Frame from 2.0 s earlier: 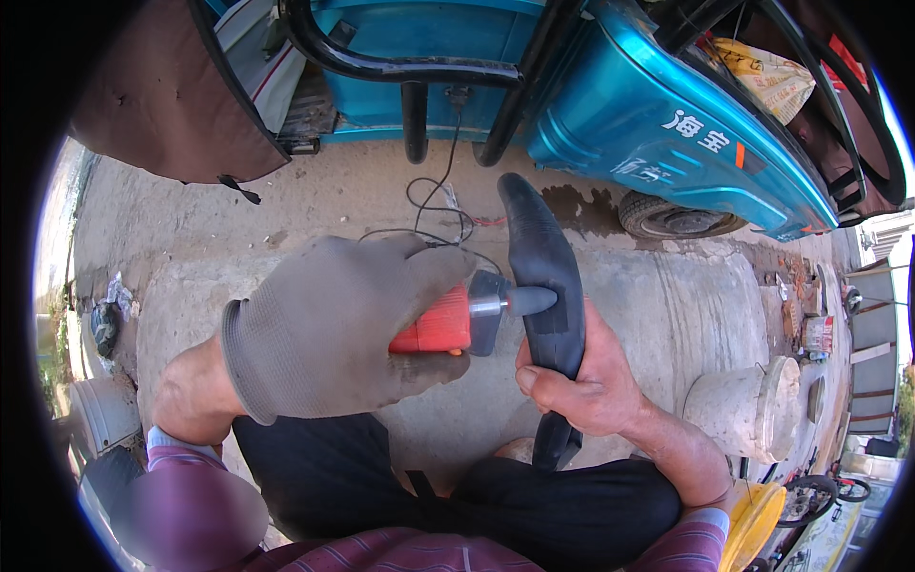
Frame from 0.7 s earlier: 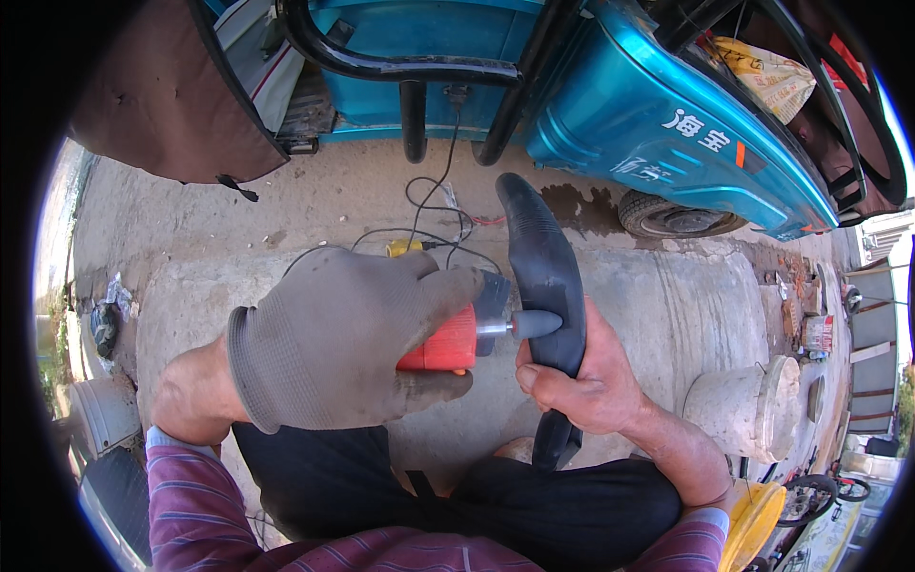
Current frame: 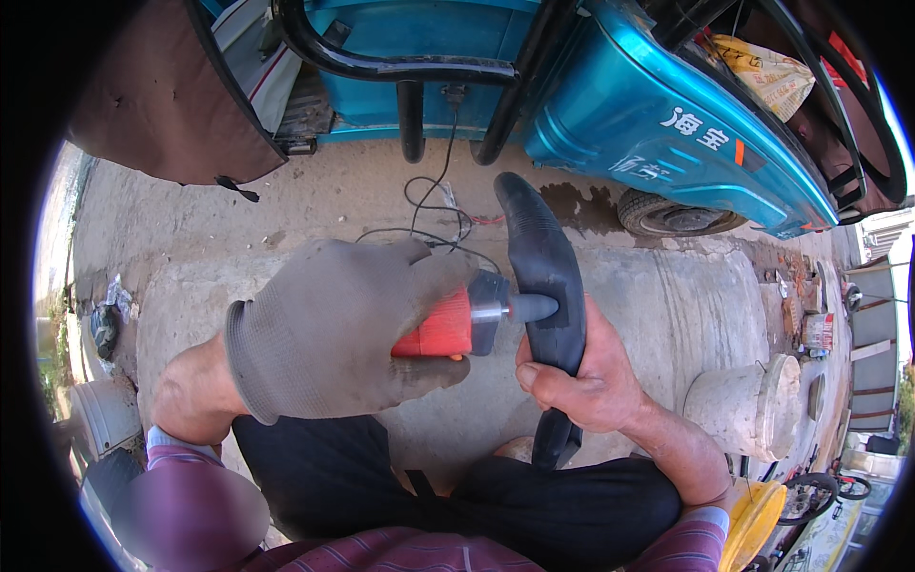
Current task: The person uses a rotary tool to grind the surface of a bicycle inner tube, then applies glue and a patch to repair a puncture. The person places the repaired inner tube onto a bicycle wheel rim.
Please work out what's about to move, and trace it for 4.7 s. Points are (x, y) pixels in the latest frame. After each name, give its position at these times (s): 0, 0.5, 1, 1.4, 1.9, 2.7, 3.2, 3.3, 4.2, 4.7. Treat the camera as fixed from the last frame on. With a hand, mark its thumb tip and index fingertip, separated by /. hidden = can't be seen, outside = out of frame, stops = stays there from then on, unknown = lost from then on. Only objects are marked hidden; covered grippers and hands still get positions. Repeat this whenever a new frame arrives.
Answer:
red rotary grinding tool: (450, 323) (437, 301) (444, 313) (454, 333) (453, 329) (446, 308) (443, 310) (450, 332) (448, 341) (453, 341)
black rubber inner tube: (556, 307) (569, 301) (560, 307) (559, 308) (560, 309) (577, 303) stops
left hand: (447, 367)/(462, 275) (429, 349)/(440, 243) (442, 361)/(450, 275) (447, 366)/(455, 282) (447, 366)/(455, 278) (439, 351)/(449, 250) (437, 355)/(441, 263) (442, 367)/(448, 278) (440, 383)/(454, 281) (447, 383)/(463, 279)
right hand: (528, 374)/(523, 306) (540, 365)/(537, 270) (531, 373)/(527, 288) (528, 377)/(522, 303) (528, 377)/(525, 303) (549, 369)/(544, 277) (543, 373)/(534, 279) (544, 373)/(534, 279) (545, 364)/(544, 279) (538, 367)/(536, 294)

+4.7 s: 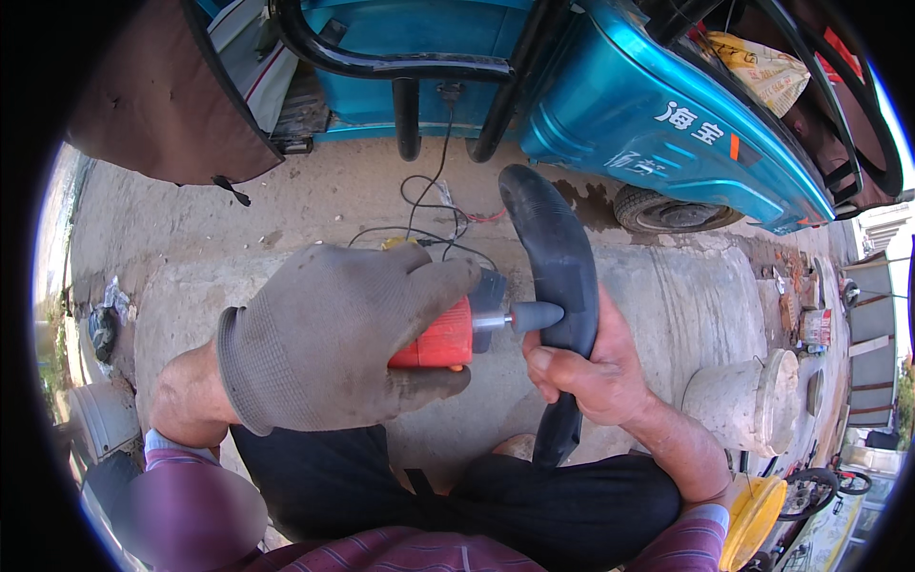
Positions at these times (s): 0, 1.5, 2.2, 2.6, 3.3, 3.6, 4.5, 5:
red rotary grinding tool: (450, 333) (457, 336) (452, 331) (457, 324) (449, 321) (457, 324) (452, 298) (448, 296)
left hand: (445, 376)/(460, 272) (450, 378)/(462, 284) (444, 376)/(457, 274) (452, 364)/(465, 269) (445, 367)/(458, 264) (451, 367)/(463, 269) (442, 348)/(464, 236) (444, 340)/(443, 255)
right hand: (535, 360)/(533, 287) (526, 368)/(524, 304) (528, 362)/(521, 288) (525, 362)/(523, 292) (544, 348)/(540, 263) (538, 358)/(534, 291) (554, 351)/(546, 275) (552, 358)/(540, 268)

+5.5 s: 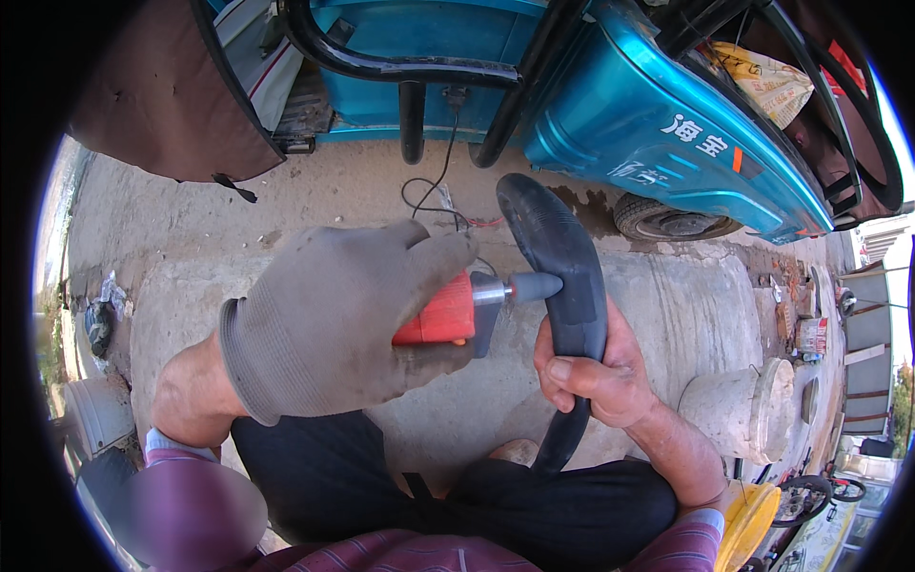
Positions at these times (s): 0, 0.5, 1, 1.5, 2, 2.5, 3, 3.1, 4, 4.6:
red rotary grinding tool: (452, 309) (448, 310) (446, 308) (453, 325) (452, 327) (446, 320) (453, 338) (449, 330) (443, 319) (454, 336)
left hand: (442, 347)/(450, 260) (438, 349)/(443, 263) (436, 347)/(447, 257) (444, 364)/(455, 274) (441, 362)/(448, 279) (440, 366)/(450, 271) (440, 376)/(454, 287) (440, 370)/(454, 281) (433, 367)/(454, 256) (441, 370)/(448, 287)

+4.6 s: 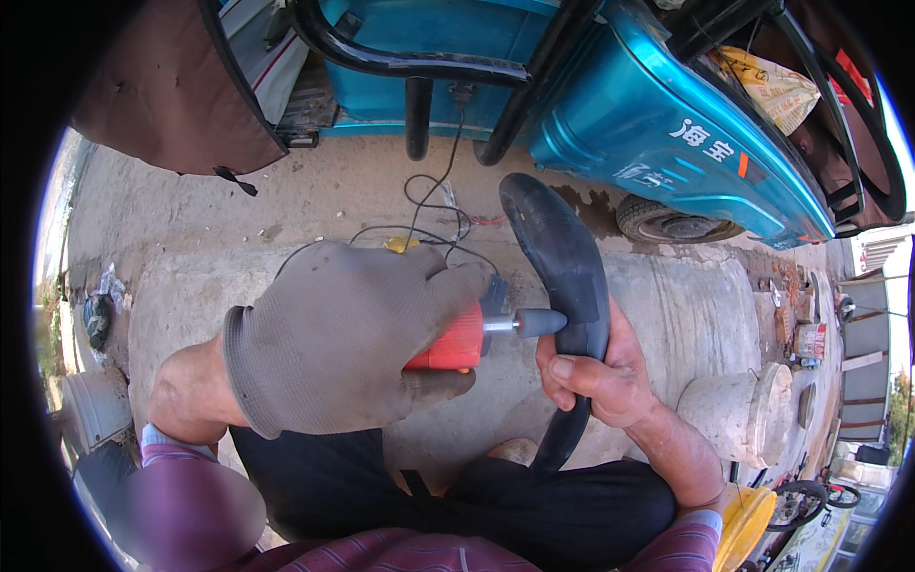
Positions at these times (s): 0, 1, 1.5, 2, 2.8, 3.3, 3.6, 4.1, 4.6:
red rotary grinding tool: (460, 337) (451, 326) (448, 315) (457, 334) (458, 339) (451, 334) (456, 345) (455, 340) (450, 324)
black rubber inner tube: (580, 305) (580, 306) (583, 307) (577, 306) (556, 307) stops
left hand: (447, 371)/(456, 288) (444, 369)/(454, 280) (438, 358)/(454, 259) (442, 372)/(459, 277) (444, 366)/(457, 285) (439, 372)/(450, 288) (438, 374)/(450, 293) (437, 374)/(447, 292) (436, 365)/(448, 276)
right hand: (555, 369)/(547, 282) (552, 371)/(547, 286) (553, 371)/(550, 286) (549, 373)/(541, 284) (525, 365)/(526, 302) stops

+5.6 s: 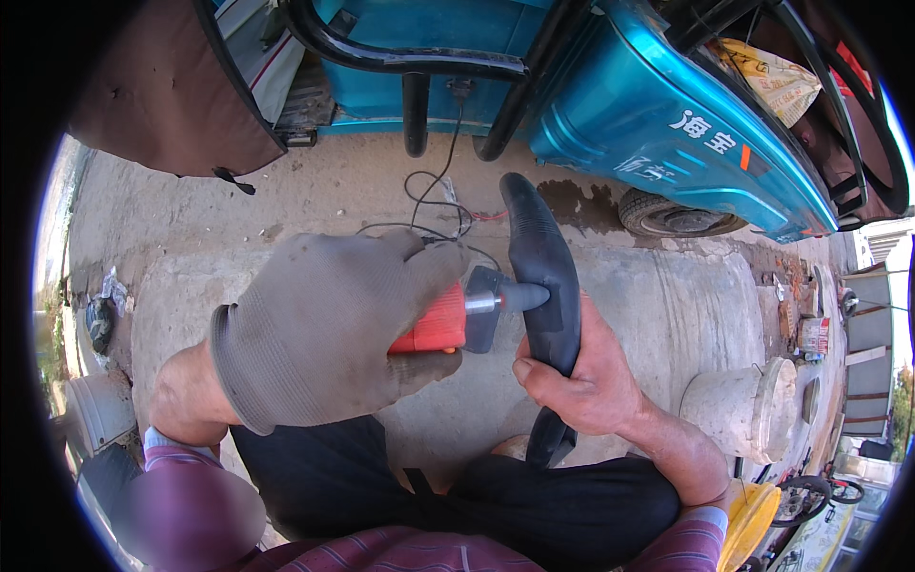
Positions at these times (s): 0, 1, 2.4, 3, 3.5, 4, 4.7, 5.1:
red rotary grinding tool: (445, 317) (438, 312) (447, 310) (446, 312) (450, 316) (458, 345) (451, 308) (462, 317)
black rubber inner tube: (552, 306) (559, 303) (553, 307) (556, 308) (554, 309) (551, 305) (596, 298) (586, 298)
left hand: (436, 356)/(445, 271) (435, 350)/(433, 264) (443, 351)/(443, 272) (441, 357)/(443, 278) (443, 359)/(446, 278) (441, 374)/(453, 288) (434, 362)/(458, 245) (452, 357)/(461, 270)
right hand: (527, 366)/(525, 299) (528, 364)/(535, 277) (526, 368)/(526, 288) (527, 371)/(526, 295) (525, 373)/(524, 295) (524, 368)/(523, 297) (571, 361)/(566, 279) (556, 363)/(552, 275)

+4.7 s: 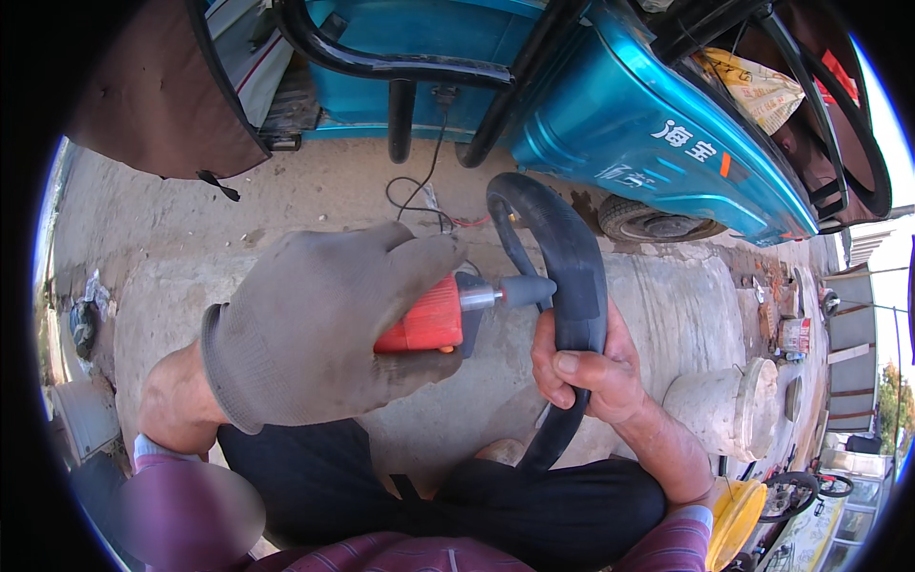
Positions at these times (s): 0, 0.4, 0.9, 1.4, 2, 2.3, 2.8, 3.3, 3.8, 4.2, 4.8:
red rotary grinding tool: (439, 315) (450, 323) (444, 310) (443, 311) (452, 342) (444, 336) (447, 343) (451, 346) (458, 346) (440, 333) (451, 342)
black rubber inner tube: (579, 303) (570, 303) (570, 304) (571, 306) (567, 306) (573, 305) (573, 305) (562, 304) (542, 305) (570, 302) (565, 304)
left hand: (422, 367)/(445, 252) (441, 363)/(448, 277) (440, 357)/(443, 267) (439, 353)/(447, 263) (441, 372)/(448, 288) (435, 377)/(449, 279) (437, 383)/(452, 281) (445, 385)/(450, 294) (446, 385)/(454, 292) (431, 376)/(448, 276) (442, 382)/(453, 289)
right hand: (555, 364)/(549, 285) (541, 366)/(536, 281) (544, 370)/(539, 282) (544, 372)/(538, 280) (538, 371)/(531, 282) (541, 366)/(538, 278) (542, 365)/(540, 274) (531, 369)/(527, 289) (513, 372)/(518, 307) (539, 357)/(537, 278) (535, 364)/(530, 291)

